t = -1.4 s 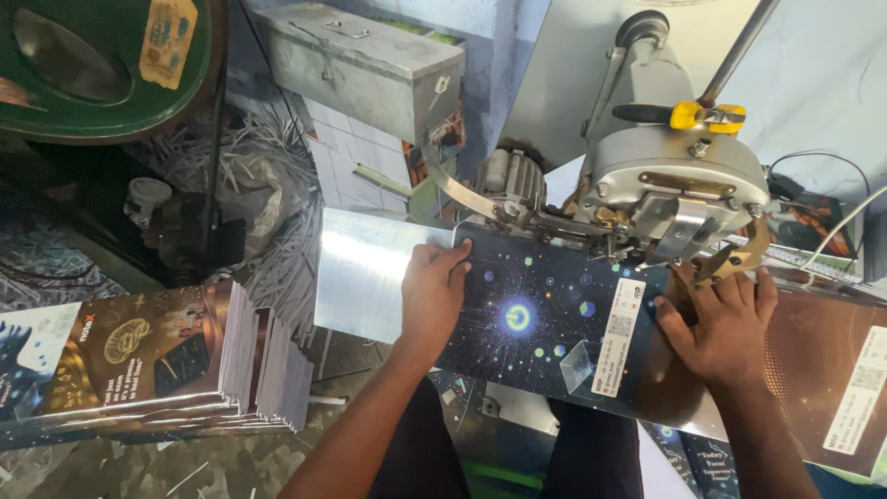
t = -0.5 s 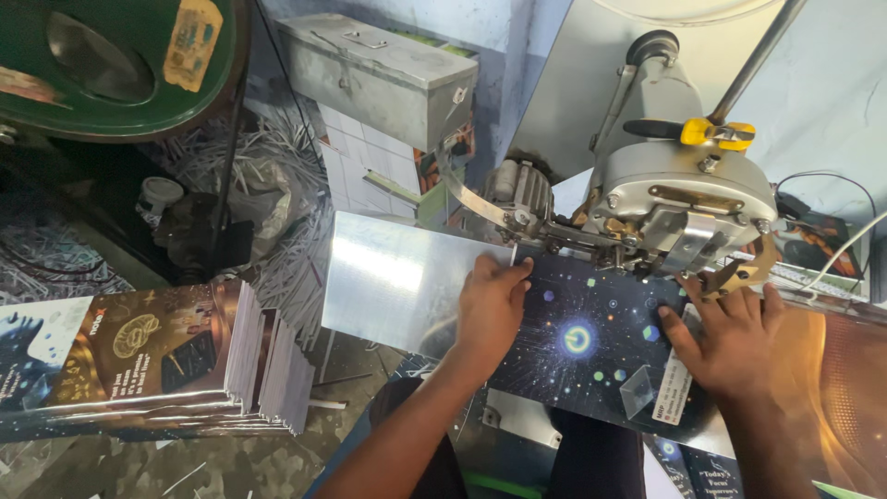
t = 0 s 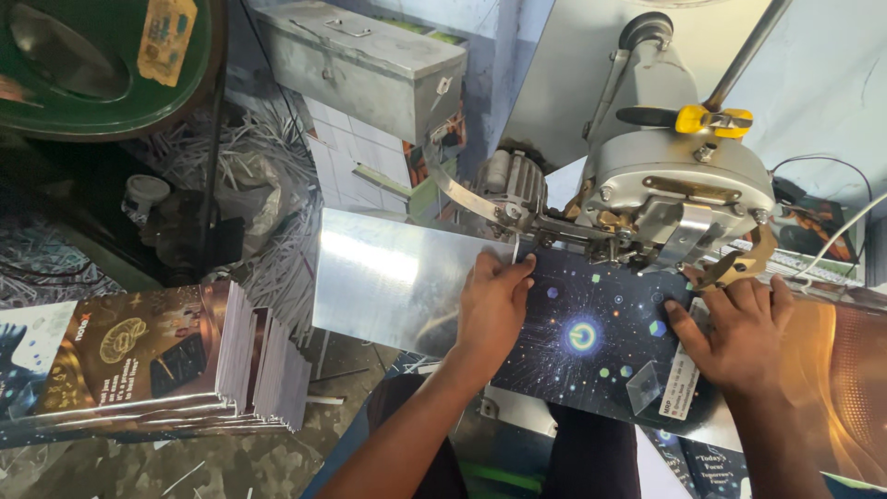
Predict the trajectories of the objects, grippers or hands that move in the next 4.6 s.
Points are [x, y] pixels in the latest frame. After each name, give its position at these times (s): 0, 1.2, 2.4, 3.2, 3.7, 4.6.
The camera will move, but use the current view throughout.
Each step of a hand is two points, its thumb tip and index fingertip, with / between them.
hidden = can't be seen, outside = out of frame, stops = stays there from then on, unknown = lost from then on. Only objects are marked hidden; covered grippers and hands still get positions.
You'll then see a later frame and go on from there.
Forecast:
long blue and brown notebook: [728, 363] [781, 364] [809, 373] [837, 379] outside outside
left hand: [527, 279]/[532, 259] [573, 300]/[589, 267] [591, 303]/[608, 270] [587, 302]/[601, 270] [585, 309]/[596, 271] [585, 306]/[592, 267]
right hand: [670, 311]/[691, 271] [649, 308]/[660, 264] [675, 311]/[689, 276] [834, 361]/[829, 293] outside outside

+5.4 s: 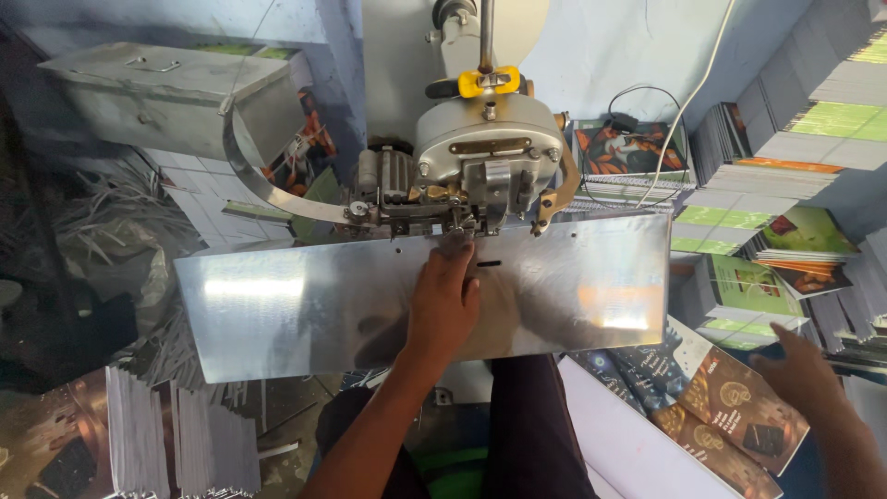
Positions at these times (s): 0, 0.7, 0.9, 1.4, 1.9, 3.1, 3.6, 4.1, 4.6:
long blue and brown notebook: [21, 450] [21, 450] [21, 450] [21, 450] [21, 450] outside outside outside outside
left hand: [475, 283]/[469, 243] [353, 293]/[336, 262] [277, 301]/[249, 271] [247, 312]/[206, 287] [239, 335]/[212, 302] outside/[90, 464] outside outside [77, 452]/[52, 409]
right hand: [745, 354]/[772, 313] [602, 293]/[603, 268] [538, 307]/[530, 292] [422, 318]/[407, 300] [307, 328]/[281, 305] [273, 315]/[249, 275] [205, 448]/[207, 411] [173, 487]/[173, 490] [206, 465]/[202, 442]

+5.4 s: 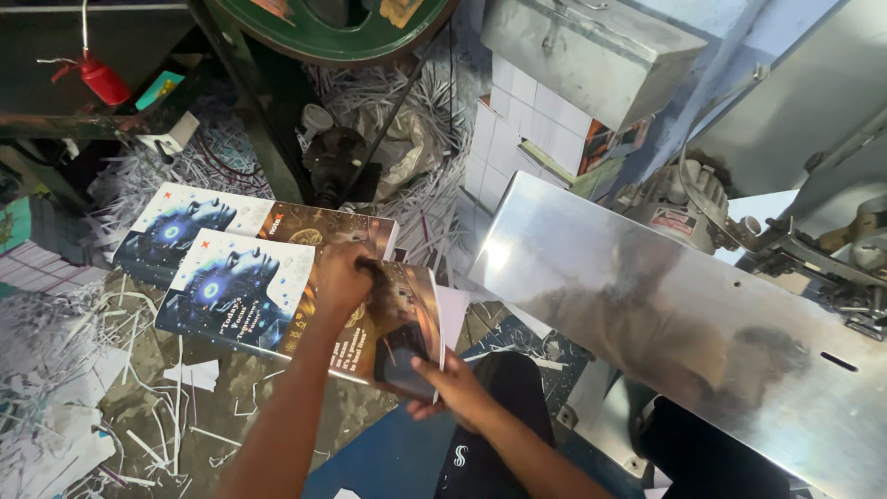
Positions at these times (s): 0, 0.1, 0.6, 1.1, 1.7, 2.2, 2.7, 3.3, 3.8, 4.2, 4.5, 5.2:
long blue and brown notebook: [305, 302] [306, 305] [369, 310] [421, 298] [463, 287] [445, 267] [418, 177] [460, 174] [490, 203] [523, 222] [551, 236] [618, 263]
left hand: [360, 268]/[365, 260] [366, 270]/[372, 260] [337, 233]/[297, 199] [236, 255]/[246, 274] [240, 192]/[230, 188] [222, 121]/[217, 120] [188, 13]/[188, 15] [303, 54]/[302, 55] [351, 99]/[349, 101] [384, 123]/[379, 121] [403, 131]/[399, 129] [446, 146]/[447, 148]
right hand: [418, 363]/[422, 343] [422, 363]/[418, 356] [519, 376]/[507, 383] [604, 390]/[592, 395] [703, 362]/[649, 350] [691, 394]/[668, 392] [645, 327]/[629, 326] [662, 268]/[641, 256] [677, 258]/[671, 280] [721, 284]/[721, 310] [755, 297]/[751, 317] [835, 327]/[832, 352]

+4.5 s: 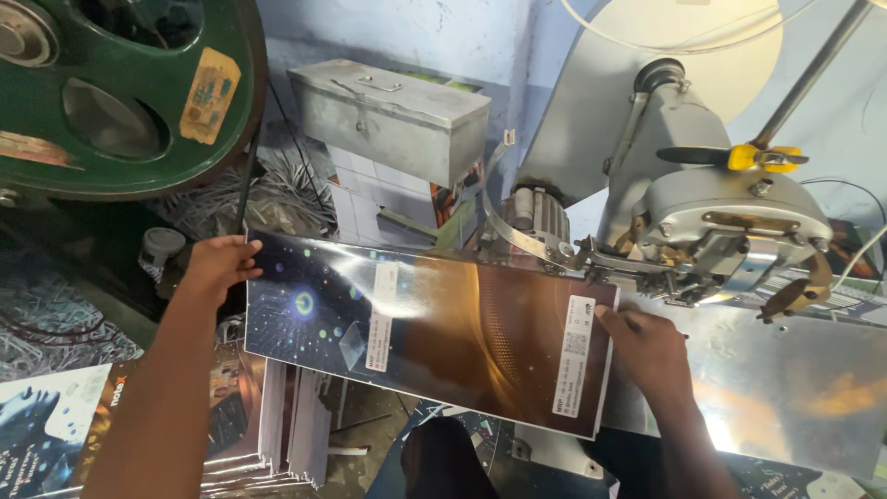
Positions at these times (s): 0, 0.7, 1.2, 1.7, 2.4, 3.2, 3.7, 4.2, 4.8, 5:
long blue and brown notebook: [405, 326] [459, 330] [487, 333] [495, 332] [499, 334] [545, 344] [565, 348] [584, 351] [633, 360] [636, 363]
left hand: [257, 246]/[254, 244] [303, 250]/[306, 250] [326, 250]/[334, 251] [332, 250]/[331, 254] [331, 255]/[333, 258] [376, 261]/[363, 259] [390, 264]/[373, 268] [405, 268]/[386, 273] [446, 274]/[427, 281] [450, 275]/[432, 282]
right hand: [602, 311]/[610, 326] [669, 316]/[679, 334] [695, 322]/[720, 330] [702, 330]/[713, 294] [708, 332]/[719, 294] [768, 340]/[778, 305] [792, 343]/[801, 303] [810, 348]/[816, 308] [871, 356]/[883, 321] [878, 354]/outside

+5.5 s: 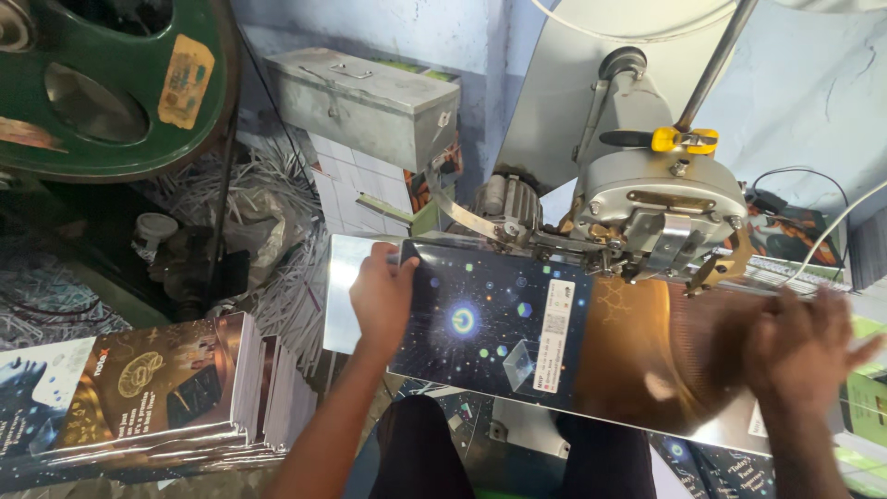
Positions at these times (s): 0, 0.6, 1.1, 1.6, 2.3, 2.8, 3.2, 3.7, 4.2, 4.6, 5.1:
long blue and brown notebook: [582, 344] [633, 348] [645, 351] [664, 355] [712, 363] [726, 368] [744, 371] [770, 376] [793, 378] [802, 382] [787, 372]
left hand: [414, 262]/[395, 252] [454, 279]/[452, 257] [467, 281]/[465, 259] [478, 285]/[478, 263] [517, 297]/[524, 269] [530, 298]/[536, 272] [544, 302]/[552, 275] [565, 307]/[575, 281] [584, 309]/[595, 284] [591, 312]/[600, 284] [590, 309]/[595, 277]
right hand: [765, 320]/[782, 297] [652, 310]/[670, 277] [668, 311]/[690, 293] [664, 312]/[685, 285] [665, 317]/[678, 277] [677, 320]/[695, 286] [663, 315]/[681, 277] [655, 320]/[660, 279] [677, 324]/[678, 288] [682, 325]/[686, 292] [706, 330]/[720, 287]

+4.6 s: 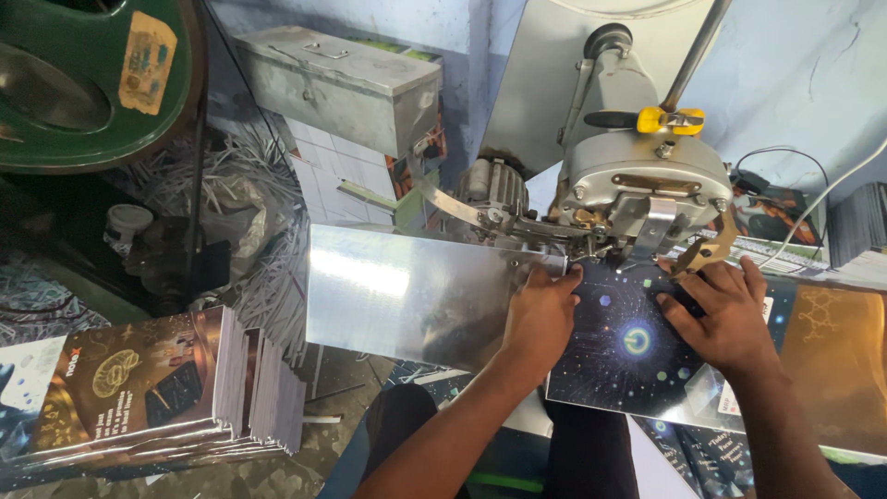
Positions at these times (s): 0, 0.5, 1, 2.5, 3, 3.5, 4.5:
long blue and brown notebook: [780, 360] [767, 351] [769, 351] outside outside [757, 475] [793, 480]
left hand: [575, 298]/[583, 270] [574, 295]/[578, 262] [569, 300]/[574, 261] [570, 312]/[567, 258] stops
right hand: [664, 308]/[668, 274] [687, 311]/[701, 269] [775, 337]/[755, 264] outside outside [813, 496]/[806, 460] [751, 313]/[773, 272]

